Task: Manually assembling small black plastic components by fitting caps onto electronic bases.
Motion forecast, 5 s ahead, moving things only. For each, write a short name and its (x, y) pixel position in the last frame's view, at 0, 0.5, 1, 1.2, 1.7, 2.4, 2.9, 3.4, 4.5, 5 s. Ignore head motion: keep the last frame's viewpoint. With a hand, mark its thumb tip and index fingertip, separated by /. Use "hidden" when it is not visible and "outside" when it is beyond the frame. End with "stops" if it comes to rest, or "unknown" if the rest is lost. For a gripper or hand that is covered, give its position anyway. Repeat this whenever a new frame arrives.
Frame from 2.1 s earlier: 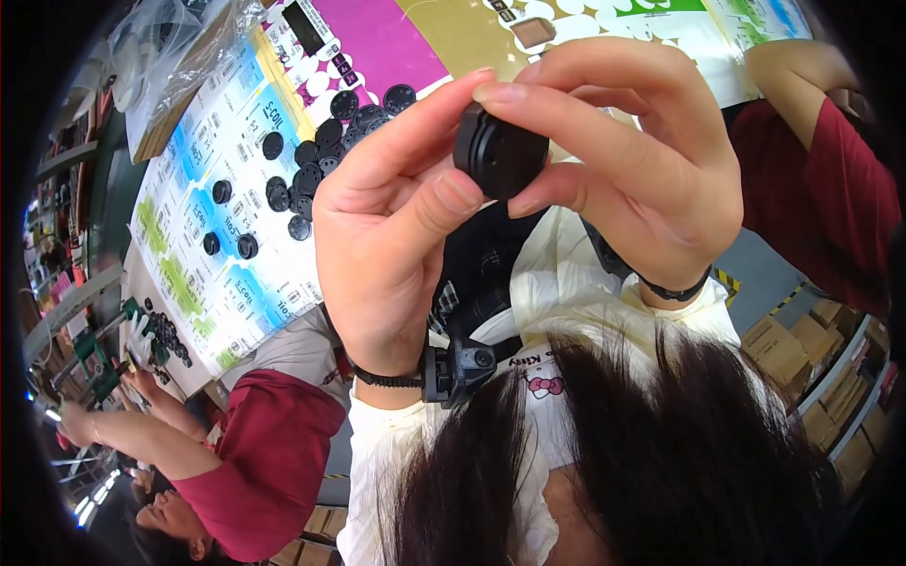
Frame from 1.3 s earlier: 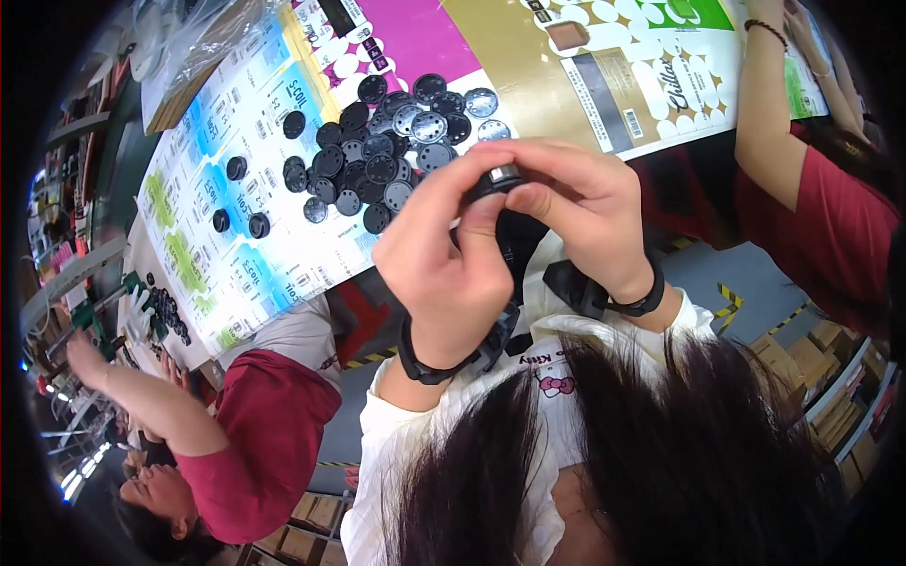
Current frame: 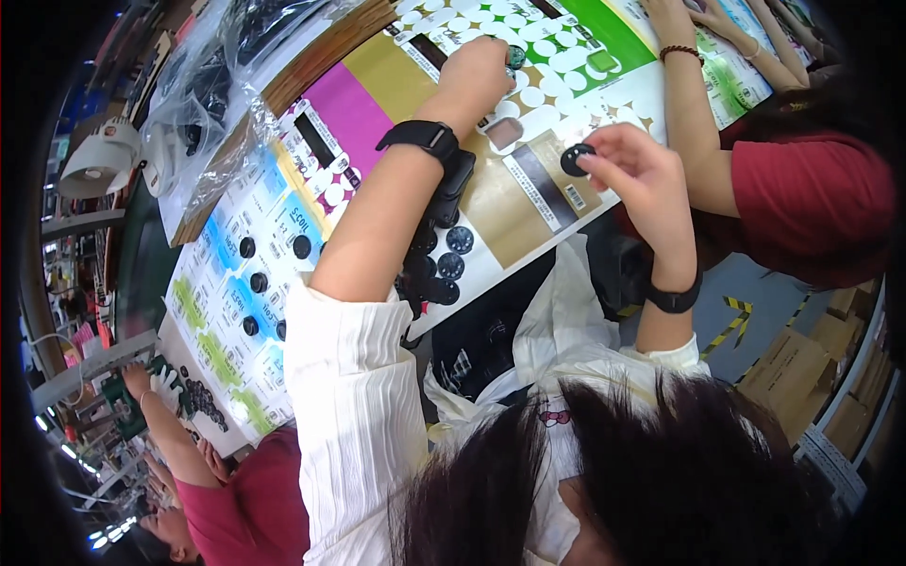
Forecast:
black base with green circuit board: (510, 58) (496, 126) (464, 252) (483, 255) (475, 275) (469, 270) (404, 281) (263, 246) stops
black round plastic cap: (578, 160) (571, 172) (496, 232) (509, 231) (495, 272) (485, 272) (404, 287) (263, 246) stops
black base with green circuit board: hidden hidden hidden hidden hidden hidden hidden hidden (462, 174) (423, 282)
black round plastic cap: hidden hidden hidden hidden hidden hidden hidden hidden (541, 171) (469, 280)
left hand: (509, 76)/(501, 60) (498, 143)/(505, 112) (468, 239)/(455, 194) (469, 251)/(456, 195) (470, 304)/(447, 200) (474, 290)/(464, 213) (403, 271)/(402, 249) (261, 245)/(255, 226) (446, 158)/(453, 134) (434, 230)/(432, 202)
right hand: (585, 159)/(585, 144) (580, 172)/(574, 141) (518, 236)/(503, 187) (517, 240)/(501, 184) (526, 274)/(510, 217) (520, 277)/(488, 243) (492, 224)/(483, 174) (415, 207)/(402, 196) (547, 182)/(542, 152) (501, 275)/(486, 229)

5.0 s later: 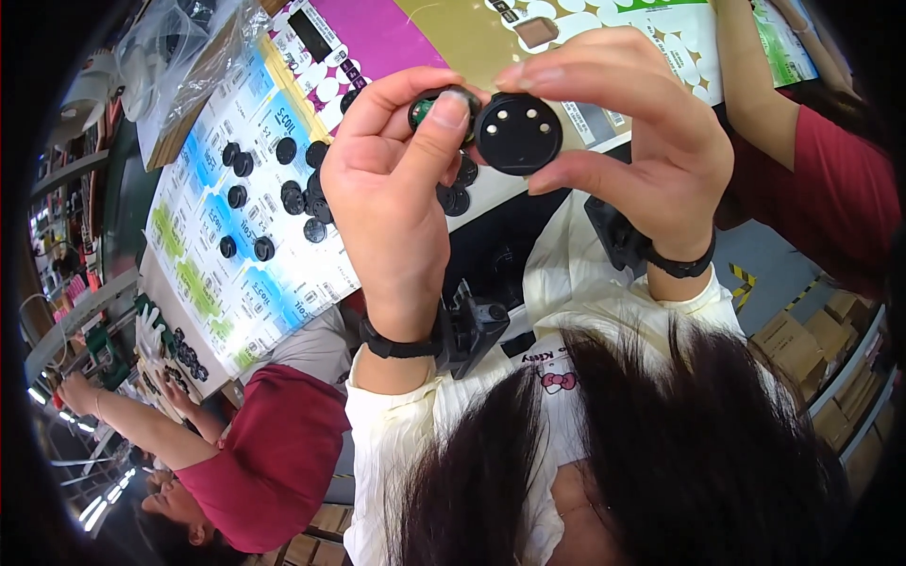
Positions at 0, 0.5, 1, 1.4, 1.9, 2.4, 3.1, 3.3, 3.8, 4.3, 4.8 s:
black base with green circuit board: (442, 116) (469, 160) (495, 170) (486, 163) (448, 197) (246, 119) stops
black round plastic cap: (518, 133) (489, 151) (499, 183) (493, 171) (453, 203) (247, 119) stops
black base with green circuit board: hidden hidden hidden hidden hidden hidden outside outside (452, 96) (423, 128) (432, 155)
black round plastic cap: hidden hidden hidden hidden hidden hidden (476, 64) (511, 27) (488, 98) (458, 120) (461, 162)
left hand: (451, 100)/(449, 72) (446, 159)/(461, 85) (479, 202)/(487, 94) (474, 190)/(479, 112) (455, 175)/(463, 161) (241, 124)/(240, 105) outside outside (433, 110)/(439, 55) (384, 159)/(378, 79) (392, 196)/(390, 84)
right hand: (539, 167)/(531, 93) (527, 170)/(515, 95) (550, 220)/(552, 137) (534, 191)/(532, 151) (481, 207)/(490, 183) (413, 115)/(386, 107) (498, 74)/(493, 68) (527, 41)/(515, 24) (516, 100)/(485, 42) (489, 146)/(441, 64) (488, 164)/(426, 113)

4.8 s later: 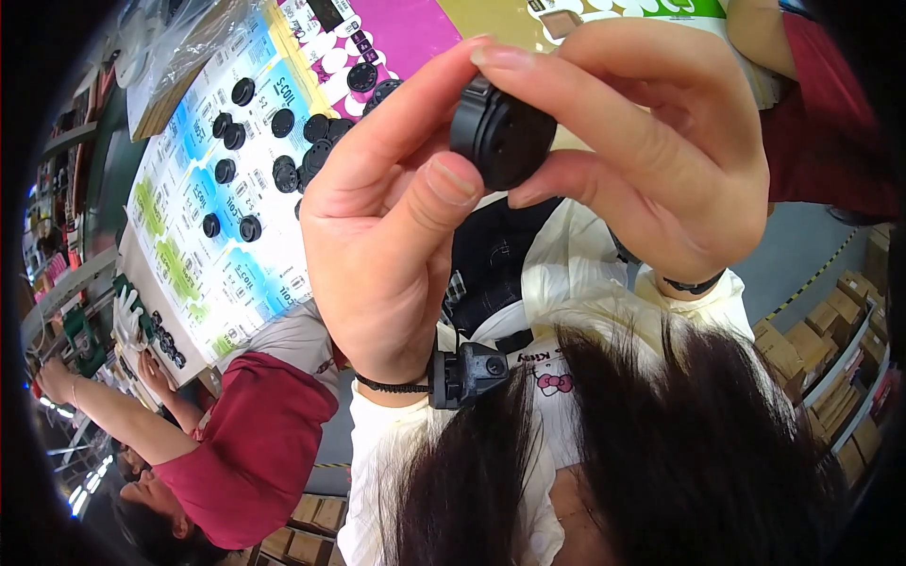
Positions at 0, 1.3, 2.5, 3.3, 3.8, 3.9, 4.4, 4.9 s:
black base with green circuit board: (481, 127) (229, 172) hidden (224, 140) stops
black round plastic cap: (515, 139) (229, 172) hidden (224, 140) stops
black base with green circuit board: hidden hidden (270, 37) (509, 81) (520, 133) (517, 120) (513, 162) (498, 150)
black round plastic cap: hidden hidden (503, 47) (552, 46) (577, 85) (576, 120) (552, 170) (531, 156)
left hand: (454, 163)/(433, 45) (235, 187)/(221, 157) (274, 37)/(280, 26) (510, 93)/(484, 10) (515, 165)/(492, 41) (529, 169)/(488, 43) (526, 340)/(488, 80) (525, 215)/(472, 77)
right hand: (530, 146)/(497, 74) (452, 99)/(417, 85) (521, 59)/(502, 41) (557, 99)/(549, 18) (589, 166)/(556, 18) (575, 164)/(541, 32) (593, 209)/(575, 83) (624, 221)/(608, 104)

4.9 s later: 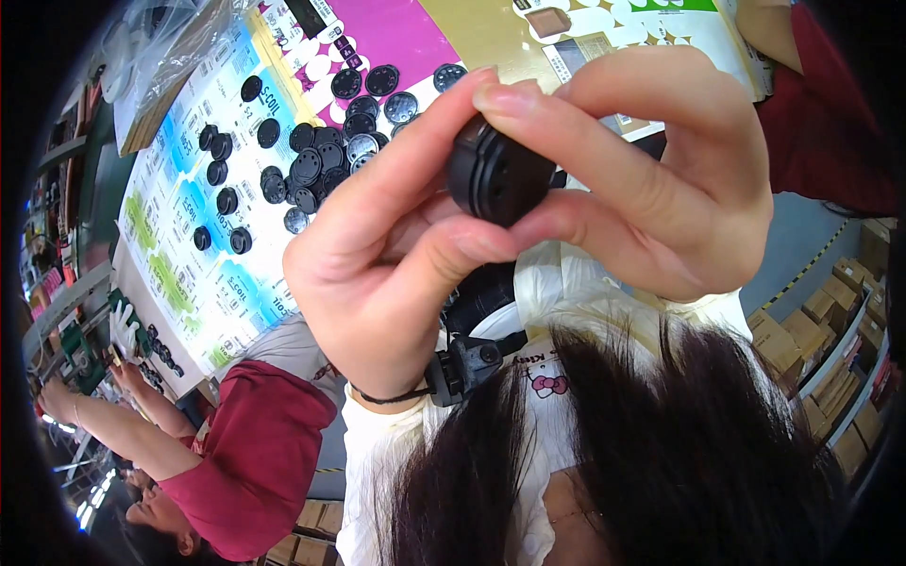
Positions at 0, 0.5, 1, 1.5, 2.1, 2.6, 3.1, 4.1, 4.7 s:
black base with green circuit board: (478, 167) (468, 199) (531, 147) (560, 187) (525, 179) (562, 164) (561, 156) (566, 185) (504, 193)
black round plastic cap: (514, 173) (476, 210) (533, 160) (582, 188) (651, 205) (636, 186) (591, 171) (593, 192) (508, 202)
left hand: (507, 243)/(449, 87) (470, 201)/(454, 136) (511, 197)/(485, 95) (576, 268)/(501, 109) (539, 238)/(466, 113) (519, 218)/(474, 80) (515, 185)/(489, 79) (550, 240)/(534, 113) (491, 193)/(488, 148)
right hand: (614, 235)/(595, 110) (523, 232)/(472, 117) (572, 172)/(530, 82) (563, 203)/(583, 135) (596, 183)/(610, 157) (567, 181)/(562, 115) (572, 245)/(548, 126) (600, 255)/(613, 177) (508, 212)/(497, 155)

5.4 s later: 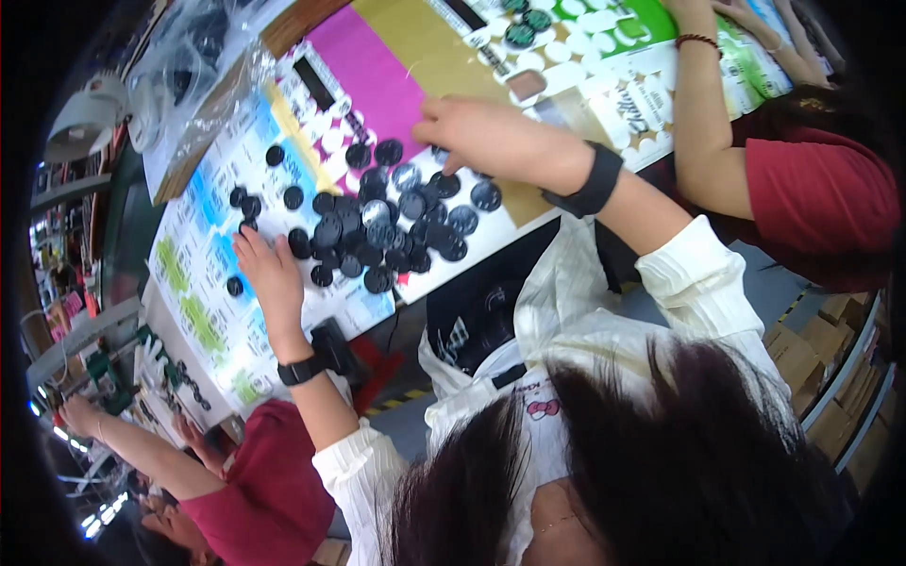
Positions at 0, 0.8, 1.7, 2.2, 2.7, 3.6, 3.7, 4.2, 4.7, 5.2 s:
black base with green circuit board: (344, 235) (278, 228) stops
black round plastic cap: (338, 238) (280, 228) (280, 228) (280, 228) (280, 228) (280, 228) hidden hidden hidden hidden
black base with green circuit board: hidden (510, 17) (476, 205) (488, 232) (487, 235) (395, 157) (298, 137) (298, 148) (300, 160) (300, 160)
black round plastic cap: hidden (608, 108) (506, 184) (527, 240) (511, 240) (398, 162) (298, 137) (298, 148) (300, 160) (300, 160)
black base with green circuit board: hidden hidden hidden hidden hidden hidden hidden (494, 16) (491, 55) (484, 135)
black round plastic cap: hidden hidden hidden hidden hidden hidden (381, 156) (462, 120) (582, 86) (524, 130)
left hand: (279, 239)/(250, 225) (513, 42)/(503, 25) (482, 209)/(462, 149) (471, 270)/(436, 158) (474, 275)/(450, 164) (379, 158)/(389, 136) (305, 143)/(311, 122) (361, 90)/(355, 68) (487, 24)/(482, 15) (501, 135)/(496, 88)
right hand: (452, 151)/(424, 140) (615, 117)/(611, 109) (532, 193)/(510, 141) (529, 294)/(520, 192) (521, 271)/(506, 200) (451, 180)/(434, 147) (413, 152)/(392, 134) (410, 119)/(405, 115) (601, 115)/(597, 87) (560, 159)/(549, 137)

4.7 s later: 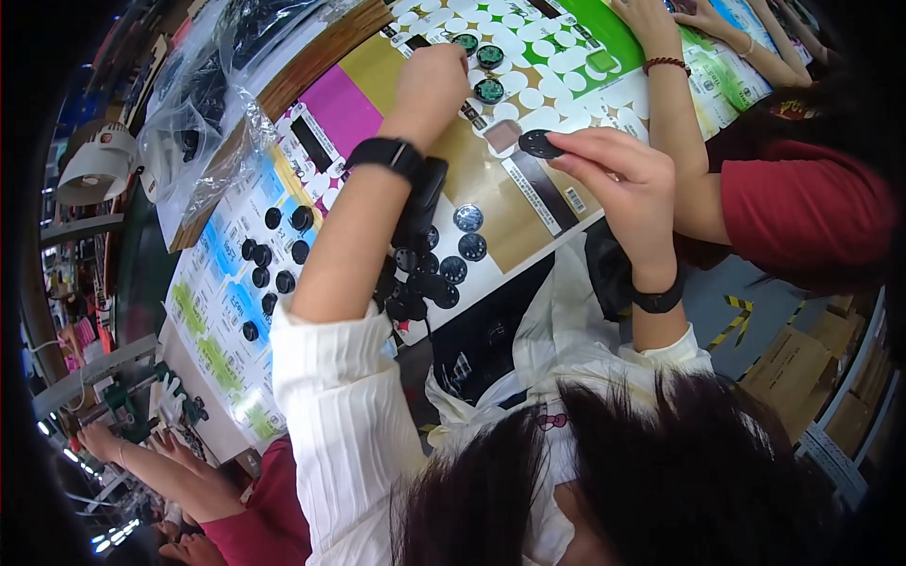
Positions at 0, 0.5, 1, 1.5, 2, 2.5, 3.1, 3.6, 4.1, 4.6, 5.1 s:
black base with green circuit board: (460, 120) (451, 207) (455, 253) (446, 261) (443, 272) (438, 268) (439, 271) (447, 271) (443, 282) (441, 296) (444, 273)
black round plastic cap: (541, 143) (485, 200) (488, 261) (470, 286) (459, 282) (452, 278) (447, 282) (453, 287) (453, 296) (466, 301) (458, 280)
left hand: (462, 77)/(457, 69) (462, 211)/(457, 164) (464, 257)/(467, 220) (425, 292)/(422, 215) (420, 301)/(423, 230) (409, 288)/(415, 228) (436, 289)/(420, 251) (427, 307)/(424, 237) (418, 320)/(422, 235) (425, 336)/(426, 242) (442, 308)/(434, 247)
right hand: (563, 167)/(556, 141) (522, 218)/(505, 205) (517, 251)/(470, 234) (500, 309)/(466, 251) (489, 306)/(445, 263) (477, 282)/(434, 253) (469, 297)/(439, 238) (473, 278)/(457, 215) (478, 307)/(452, 250) (490, 324)/(460, 267) (487, 298)/(463, 250)

